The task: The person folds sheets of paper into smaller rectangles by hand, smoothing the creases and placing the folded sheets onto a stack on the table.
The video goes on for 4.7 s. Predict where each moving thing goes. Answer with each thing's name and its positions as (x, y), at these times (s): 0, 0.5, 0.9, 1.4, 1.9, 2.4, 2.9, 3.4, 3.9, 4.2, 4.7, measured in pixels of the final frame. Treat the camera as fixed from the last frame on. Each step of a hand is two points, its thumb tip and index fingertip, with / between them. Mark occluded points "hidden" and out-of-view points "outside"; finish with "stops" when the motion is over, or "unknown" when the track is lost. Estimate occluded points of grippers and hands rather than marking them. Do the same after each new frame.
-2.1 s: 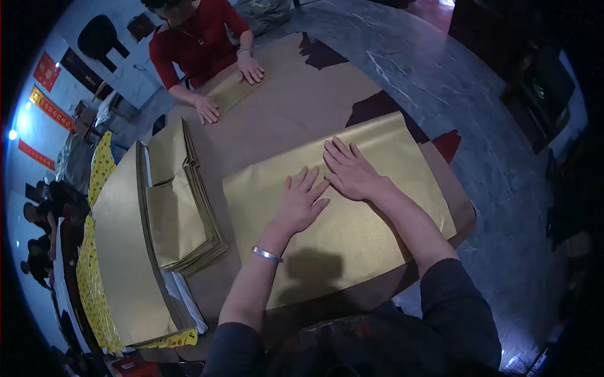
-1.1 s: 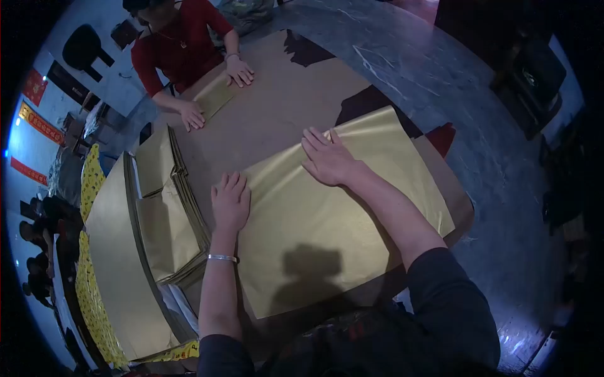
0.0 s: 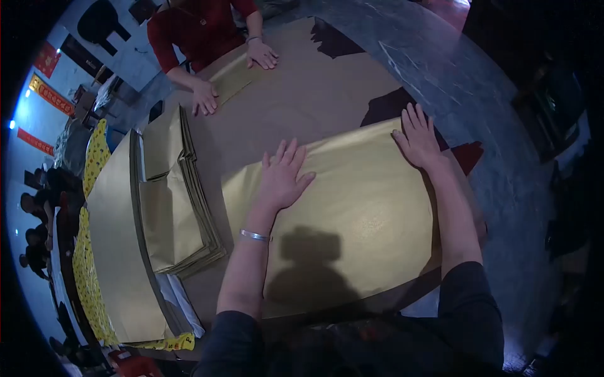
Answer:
gold paper sheet: (340, 219) (351, 221) (349, 218) (347, 221) (339, 222) (339, 224) (341, 225) (347, 223) (340, 225) (332, 230) (282, 245)
left hand: (312, 175)/(301, 146) (273, 173)/(258, 149) (267, 172)/(257, 150) (331, 161)/(316, 133) (314, 170)/(302, 142) (261, 171)/(239, 151) (281, 177)/(268, 154) (268, 173)/(256, 152) (255, 173)/(245, 166) (244, 184)/(238, 176) (184, 192)/(176, 204)
right hand: (395, 132)/(406, 110) (295, 208)/(286, 178) (358, 158)/(358, 131) (401, 137)/(404, 115) unknown

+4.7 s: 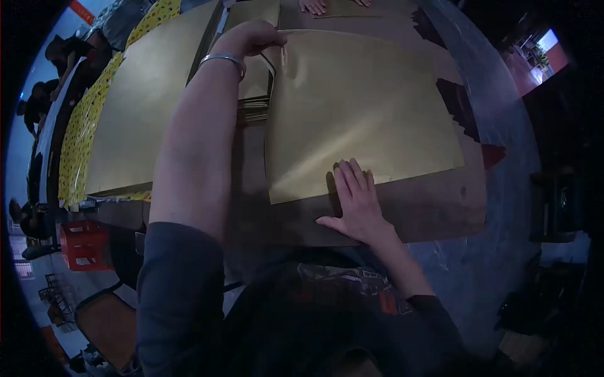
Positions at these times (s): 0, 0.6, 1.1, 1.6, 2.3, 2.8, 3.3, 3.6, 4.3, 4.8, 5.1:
gold paper sheet: (359, 113) (354, 136) (390, 192) (405, 200) (403, 163) (400, 158) (402, 157) (399, 153) (396, 150) (398, 155) (400, 154)
left hand: (289, 39)/(276, 44) (258, 90)/(253, 87) (268, 216)/(263, 166) (315, 216)/(329, 201) (326, 164)/(318, 145) (326, 163)/(321, 150) (324, 164)/(324, 152) (322, 165)/(323, 153) (346, 126)/(347, 108) (382, 118)/(379, 101) (381, 115)/(378, 100)
right hand: (322, 221)/(336, 171) (338, 227)/(338, 220) (464, 253)/(461, 250) (491, 253)/(489, 246) (464, 160)/(472, 159) (454, 189)/(460, 181) stops

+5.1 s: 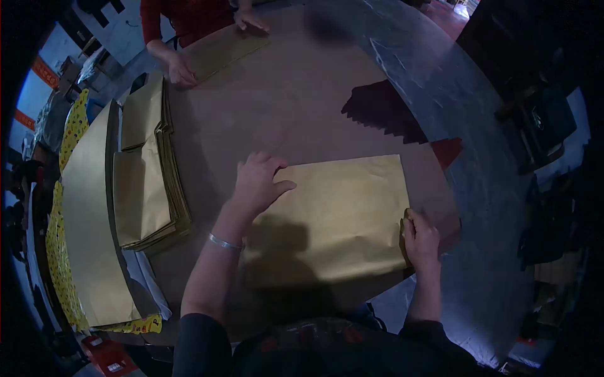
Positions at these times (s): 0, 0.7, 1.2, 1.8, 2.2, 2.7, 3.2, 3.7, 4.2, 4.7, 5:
gold paper sheet: (328, 221) (335, 222) (322, 223) (315, 223) (313, 222) (312, 222) (312, 221) (313, 223) (316, 229) (317, 233) (320, 232)
left hand: (291, 187)/(283, 168) (291, 186)/(283, 166) (312, 213)/(307, 186) (231, 175)/(230, 168) (237, 171)/(237, 168) (235, 169)/(233, 167) (239, 176)/(241, 169) (244, 183)/(242, 175) (290, 282)/(295, 252) (244, 287)/(247, 276) (256, 288)/(251, 273)
right hand: (406, 222)/(408, 211) (396, 216)/(404, 199) (322, 203)/(327, 175) stops

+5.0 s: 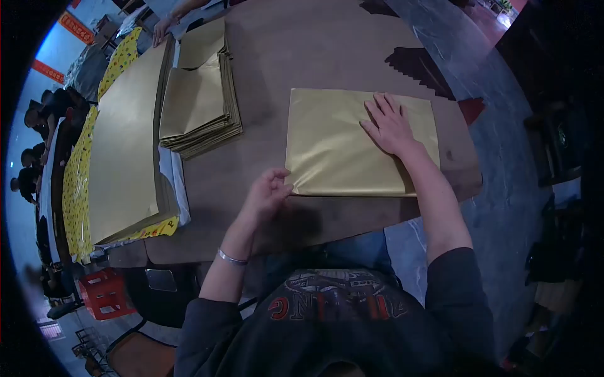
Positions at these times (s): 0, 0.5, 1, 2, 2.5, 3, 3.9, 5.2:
gold paper sheet: (361, 143) (362, 146) (374, 148) (374, 149) (372, 145) (372, 144) (372, 150) (362, 144)
left hand: (291, 187)/(288, 174) (284, 158)/(279, 147) (337, 137)/(337, 115) (335, 134)/(335, 114) (350, 147)/(354, 126) (344, 195)/(356, 171) (319, 192)/(323, 161) (309, 125)/(296, 95)
right hand: (364, 122)/(370, 102) (366, 123)/(372, 102) (352, 127)/(363, 110) (361, 132)/(373, 112) (405, 129)/(414, 113) (406, 130)/(414, 113) (373, 172)/(391, 151) (394, 107)/(408, 93)

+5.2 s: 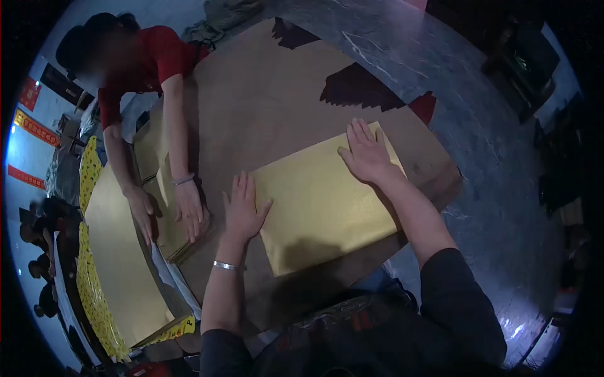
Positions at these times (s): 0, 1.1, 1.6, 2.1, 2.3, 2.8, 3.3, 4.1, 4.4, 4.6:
gold paper sheet: (326, 200) (329, 195) (310, 171) (304, 179) (307, 207) (315, 218) (311, 208) stops
left hand: (270, 202)/(248, 176) (254, 189)/(241, 185) (236, 167)/(230, 163) (318, 253)/(325, 245) (326, 263)/(332, 257) (353, 288)/(356, 275) (297, 237)/(282, 207) (267, 176)/(262, 162) (261, 156)/(252, 141) (255, 151)/(249, 142)
right hand: (343, 149)/(353, 125) (376, 139)/(386, 118) (382, 131)/(393, 114) (385, 150)/(393, 130) (387, 182)/(389, 158) (336, 216)/(329, 196) (292, 229)/(285, 199) (312, 179)/(317, 154) (297, 248)/(281, 227) (318, 161)/(316, 141)

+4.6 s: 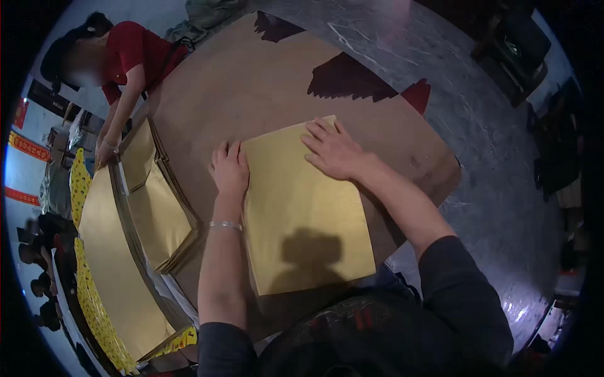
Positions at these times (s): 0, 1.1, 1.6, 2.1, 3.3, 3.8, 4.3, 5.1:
gold paper sheet: (304, 207) (303, 219) (319, 232) (335, 249) (343, 208) (334, 212) (333, 220) (332, 221)
left hand: (242, 152)/(235, 143) (293, 297)/(281, 268) (272, 273)/(260, 251) (286, 284)/(293, 270) (290, 279)/(287, 263) (286, 238)/(267, 210) (286, 248)/(276, 241) (273, 219)/(255, 202)
right hand: (309, 159)/(305, 137) (377, 269)/(364, 264) (395, 253)/(392, 249) (397, 256)/(386, 239) (404, 215)/(402, 213) (397, 209)/(394, 200) (397, 217)/(398, 205) (390, 223)/(390, 218)

